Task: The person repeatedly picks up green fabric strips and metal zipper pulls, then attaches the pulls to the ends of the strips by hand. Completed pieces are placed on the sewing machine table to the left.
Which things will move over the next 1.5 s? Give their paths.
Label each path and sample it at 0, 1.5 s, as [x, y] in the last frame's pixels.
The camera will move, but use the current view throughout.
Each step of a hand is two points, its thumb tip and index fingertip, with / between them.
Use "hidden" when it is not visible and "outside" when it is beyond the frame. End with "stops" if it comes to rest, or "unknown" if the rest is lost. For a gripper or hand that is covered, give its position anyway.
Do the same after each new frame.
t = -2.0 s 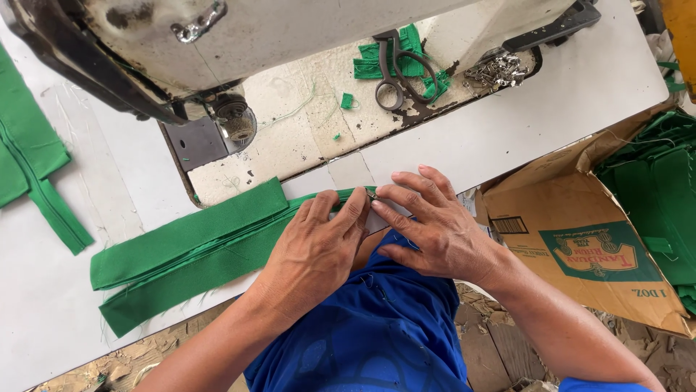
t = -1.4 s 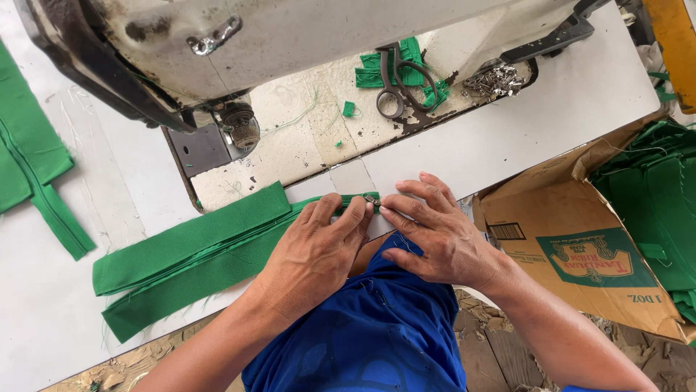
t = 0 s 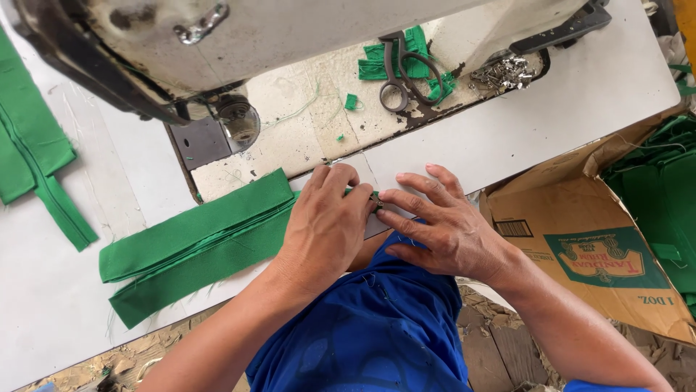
green fabric zipper strip: [220, 242] [224, 222]
metal zipper pull: [375, 203] [338, 204]
left hand: [370, 201]/[363, 195] [333, 213]/[319, 216]

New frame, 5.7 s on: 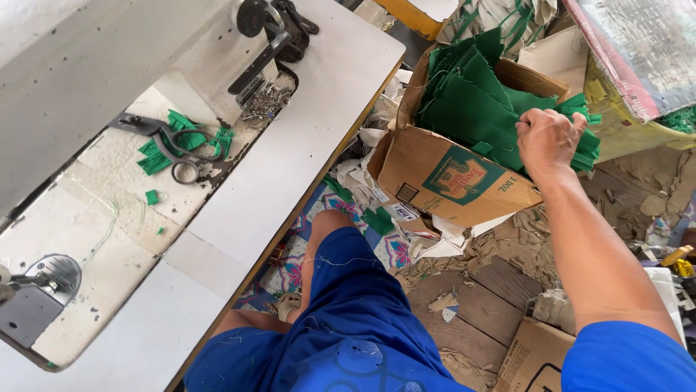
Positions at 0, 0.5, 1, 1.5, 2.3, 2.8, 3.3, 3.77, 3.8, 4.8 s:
green fabric zipper strip: [484, 109] [496, 107] [471, 144] [167, 352] [104, 372] [92, 377] [103, 363] [94, 374] [94, 375] [70, 388]
right hand: [520, 123]/[523, 123] [522, 139]/[534, 102] [528, 133]/[513, 122] [208, 289]/[220, 286] [145, 355]/[116, 343] [223, 310]/[192, 285] [266, 126]/[266, 121] [276, 115]/[275, 115] [278, 119]/[278, 118] [274, 233]/[249, 233]

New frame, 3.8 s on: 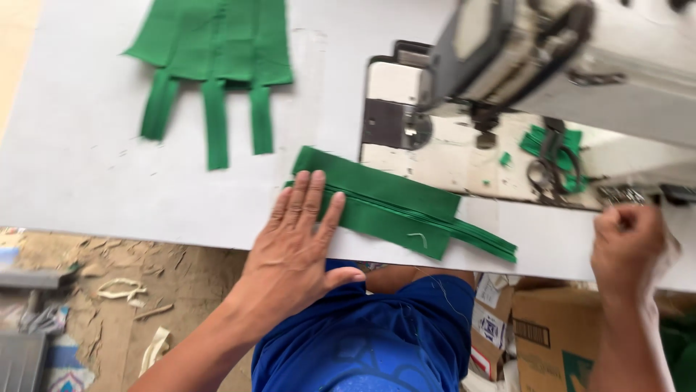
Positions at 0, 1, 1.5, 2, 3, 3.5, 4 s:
green fabric zipper strip: [394, 211] [395, 207] [384, 200] [363, 207] [371, 218] [371, 220] [363, 221]
left hand: [365, 277]/[341, 192] [398, 244]/[385, 192] [497, 232]/[495, 241] [514, 221]/[518, 221] [524, 215]/[525, 187] [516, 228]/[538, 189] [517, 231]/[534, 186]
right hand: [615, 216]/[616, 215] [552, 282]/[549, 264] [539, 265]/[542, 254] [524, 226]/[523, 223] [542, 226]/[542, 219] [545, 237]/[546, 227] [537, 231]/[536, 223]

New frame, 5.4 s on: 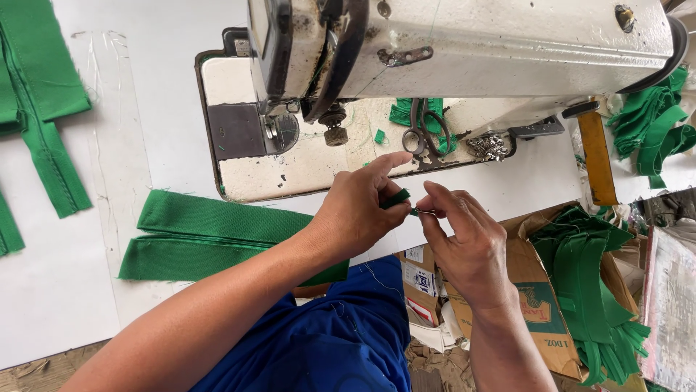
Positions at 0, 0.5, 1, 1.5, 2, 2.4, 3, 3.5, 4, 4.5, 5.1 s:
metal zipper pull: [425, 212] [422, 210] [418, 214] [418, 213] [414, 214] [420, 207] [418, 201] [418, 205] [415, 207] [419, 206] [410, 211]
left hand: [406, 207]/[406, 158] [405, 204]/[399, 161] [409, 207]/[406, 174] [407, 209]/[408, 170] [409, 212]/[409, 174] [413, 205]/[414, 171] [408, 204]/[413, 189] [418, 212]/[422, 192] [409, 210]/[419, 187] [406, 204]/[414, 200] [393, 203]/[390, 216]
right hand: [424, 208]/[426, 184] [423, 207]/[424, 184] [424, 212]/[424, 191] [424, 211]/[422, 192] [419, 213]/[428, 182] [426, 231]/[439, 202] [423, 210]/[422, 204] [412, 218]/[420, 199] [423, 212]/[419, 199] [425, 211]/[418, 204] [414, 213]/[405, 211]

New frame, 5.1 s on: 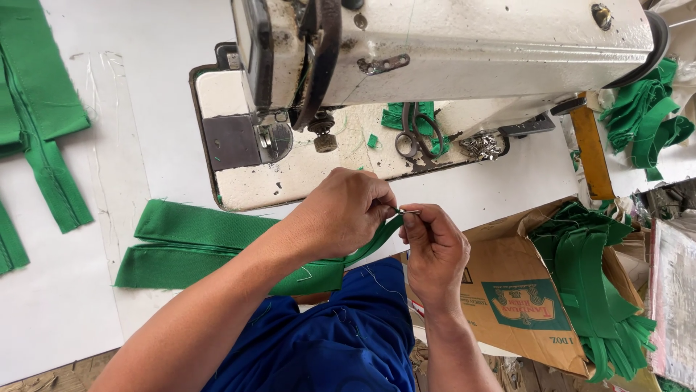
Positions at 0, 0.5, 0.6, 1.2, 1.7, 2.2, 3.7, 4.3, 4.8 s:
left hand: [389, 204]/[387, 217] [390, 207]/[385, 223] [388, 210]/[382, 226] [389, 207]/[387, 222] [396, 206]/[392, 219] [396, 200]/[399, 207] [395, 198]/[400, 195] [400, 205]/[402, 204] [404, 215]/[405, 216]
right hand: [410, 213]/[401, 211] [405, 217]/[398, 215] [404, 219]/[396, 218] [406, 220]/[399, 219] [408, 223]/[401, 223] [411, 210]/[409, 206] [411, 212]/[414, 197] [411, 206]/[410, 210] [410, 211]/[405, 219]

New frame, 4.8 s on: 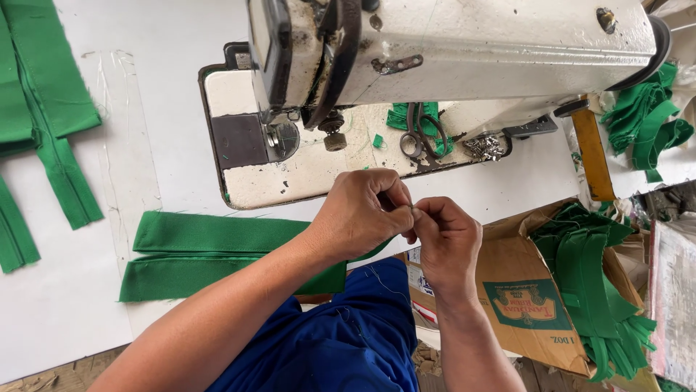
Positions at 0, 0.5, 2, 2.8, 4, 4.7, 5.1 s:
green fabric zipper strip: [256, 256] [256, 257] [261, 261] [273, 248] [271, 236] [271, 235] [274, 229]
left hand: [409, 213]/[409, 214] [401, 205]/[406, 207] [385, 229]/[398, 201] [395, 243]/[381, 246] [380, 230]/[360, 240] [375, 232]/[358, 234] [359, 231]/[365, 236]
right hand: [413, 210]/[409, 218] [415, 211]/[410, 222] [406, 261]/[401, 239] [404, 263]/[399, 237] [403, 259]/[399, 238] [385, 272]/[386, 236] [383, 270]/[384, 239]

